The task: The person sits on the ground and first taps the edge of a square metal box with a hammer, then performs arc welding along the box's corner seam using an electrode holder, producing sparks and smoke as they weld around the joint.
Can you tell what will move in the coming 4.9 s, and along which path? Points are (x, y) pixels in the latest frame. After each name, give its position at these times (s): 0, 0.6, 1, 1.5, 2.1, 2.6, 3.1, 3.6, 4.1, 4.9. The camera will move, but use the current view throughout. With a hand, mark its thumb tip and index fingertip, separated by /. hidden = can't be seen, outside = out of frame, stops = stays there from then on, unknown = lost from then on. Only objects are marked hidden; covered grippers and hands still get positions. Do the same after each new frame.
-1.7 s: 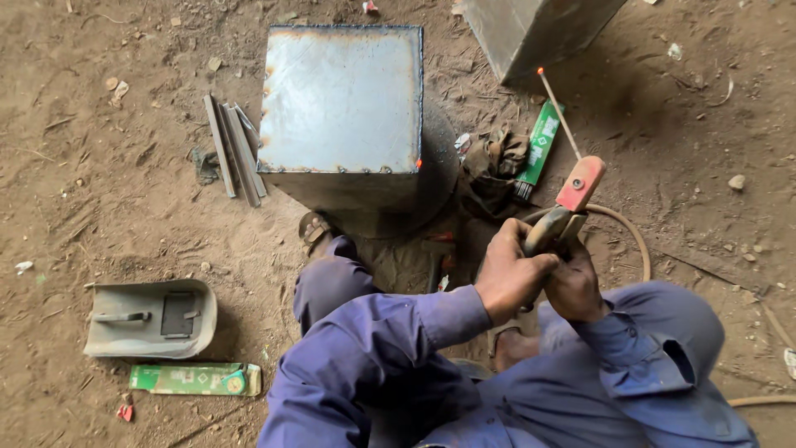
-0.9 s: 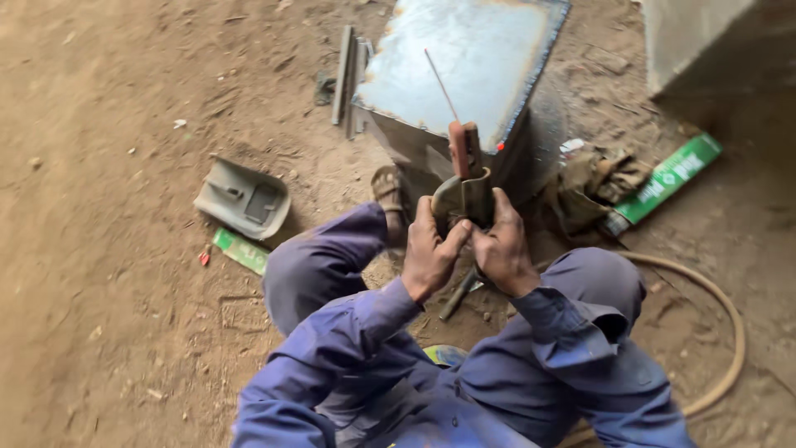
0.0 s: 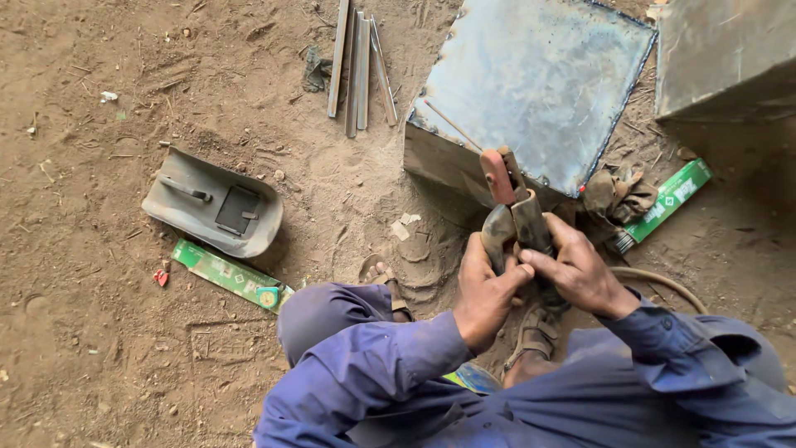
red-jawed electrode holder with welding rod: (514, 205) (504, 219) stops
left hand: (530, 268)/(509, 248) (526, 282)/(504, 256) (530, 285)/(506, 261) stops

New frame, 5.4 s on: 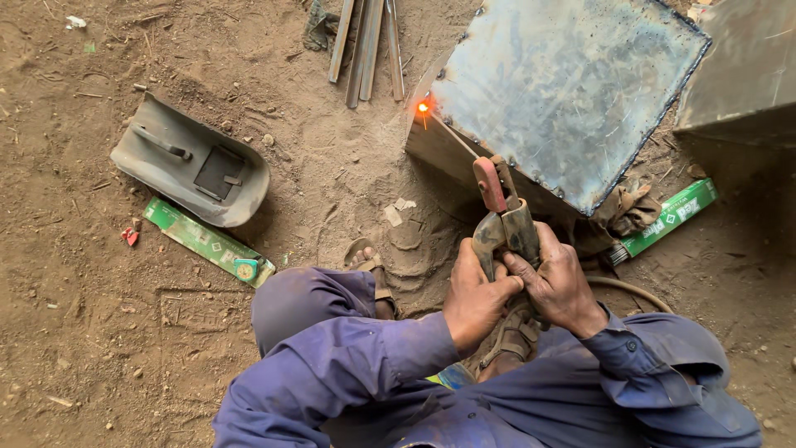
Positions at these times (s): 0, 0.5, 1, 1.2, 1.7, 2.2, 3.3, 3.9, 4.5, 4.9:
left hand: (518, 279)/(494, 250) (515, 280)/(493, 250) (517, 280)/(494, 230) (518, 281)/(497, 250) stops

